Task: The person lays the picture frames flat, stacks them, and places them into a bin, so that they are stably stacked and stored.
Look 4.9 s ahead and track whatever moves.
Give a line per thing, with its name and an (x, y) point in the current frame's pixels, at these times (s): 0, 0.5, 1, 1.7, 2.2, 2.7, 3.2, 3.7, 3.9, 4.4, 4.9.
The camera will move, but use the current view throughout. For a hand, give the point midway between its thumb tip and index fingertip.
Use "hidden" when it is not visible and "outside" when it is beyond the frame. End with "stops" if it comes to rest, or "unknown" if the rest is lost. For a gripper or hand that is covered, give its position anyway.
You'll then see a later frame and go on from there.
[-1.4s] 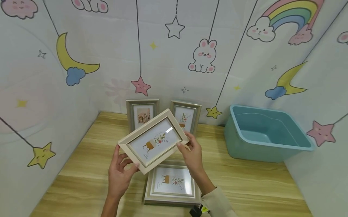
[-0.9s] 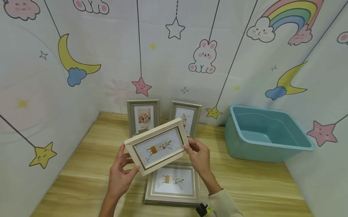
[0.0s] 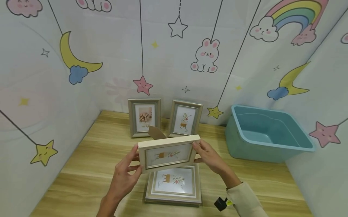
cream picture frame with deer print: (169, 154) (172, 156) (175, 154) (176, 164) (179, 167) (185, 162) (183, 163) (183, 164) (183, 164) (180, 158) (178, 153)
left hand: (137, 155) (141, 154) (151, 149) (151, 147) (155, 151) (152, 155) (150, 158) (150, 160) (149, 160) (149, 152) (148, 146)
right hand: (187, 141) (191, 145) (195, 151) (194, 162) (198, 165) (202, 162) (201, 163) (203, 165) (202, 164) (203, 159) (205, 158)

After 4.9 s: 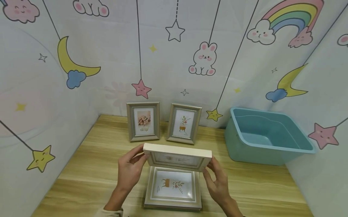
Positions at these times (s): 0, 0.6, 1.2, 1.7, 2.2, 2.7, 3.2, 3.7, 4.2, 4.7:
cream picture frame with deer print: (177, 157) (177, 159) (177, 164) (177, 170) (176, 177) (175, 179) stops
left hand: (146, 150) (148, 145) (149, 148) (151, 159) (150, 167) (150, 169) (151, 171) stops
right hand: (204, 161) (201, 164) (200, 164) (200, 169) (197, 176) (196, 177) (195, 178) stops

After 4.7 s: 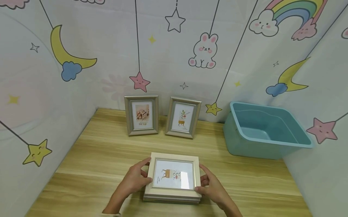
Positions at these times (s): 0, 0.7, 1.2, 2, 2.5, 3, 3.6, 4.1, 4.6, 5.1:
left hand: (149, 168) (149, 168) (149, 168) (149, 147) (161, 133) (166, 125) (168, 123) stops
right hand: (193, 175) (193, 176) (193, 176) (201, 157) (202, 132) (197, 116) (194, 111) (194, 110) (196, 110) (198, 111)

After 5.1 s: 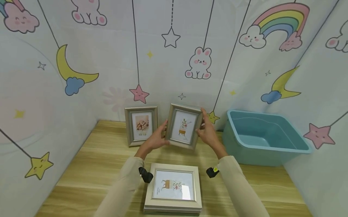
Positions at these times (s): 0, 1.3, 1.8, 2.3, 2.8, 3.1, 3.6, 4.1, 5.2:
silver picture frame with deer print: (184, 127) (180, 133) (180, 131) (181, 134) (182, 138) (182, 140) (180, 146) (181, 149) (185, 153)
left hand: (166, 130) (153, 142) (153, 147) (155, 150) (154, 151) (153, 151) (150, 150) (151, 148) (155, 149)
right hand: (195, 119) (197, 129) (197, 130) (198, 135) (201, 141) (202, 143) (204, 146) (205, 141) (205, 145)

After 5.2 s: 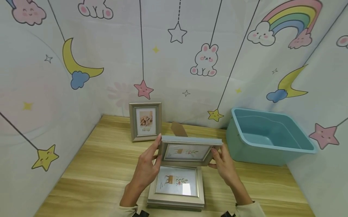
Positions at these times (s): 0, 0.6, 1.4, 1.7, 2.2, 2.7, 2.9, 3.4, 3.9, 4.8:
silver picture frame with deer print: (189, 151) (192, 158) (190, 167) (190, 169) (192, 167) (195, 164) (195, 164) (191, 161) (190, 154) (185, 155)
left hand: (159, 145) (161, 147) (163, 151) (165, 157) (166, 155) (164, 159) (165, 162) (161, 154) (160, 143) (157, 134)
right hand: (209, 143) (211, 157) (210, 166) (211, 167) (213, 167) (216, 165) (216, 164) (212, 161) (217, 160) (211, 160)

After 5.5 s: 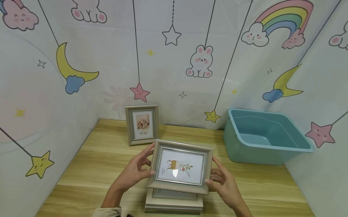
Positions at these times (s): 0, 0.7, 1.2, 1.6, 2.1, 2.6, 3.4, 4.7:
silver picture frame with deer print: (181, 166) (175, 176) (174, 178) stops
left hand: (153, 155) (151, 164) (151, 166) (150, 168) (150, 166) (132, 150) (129, 135) (131, 135)
right hand: (205, 167) (198, 174) (197, 175) (197, 177) (197, 176) (203, 149) (167, 117) (153, 112)

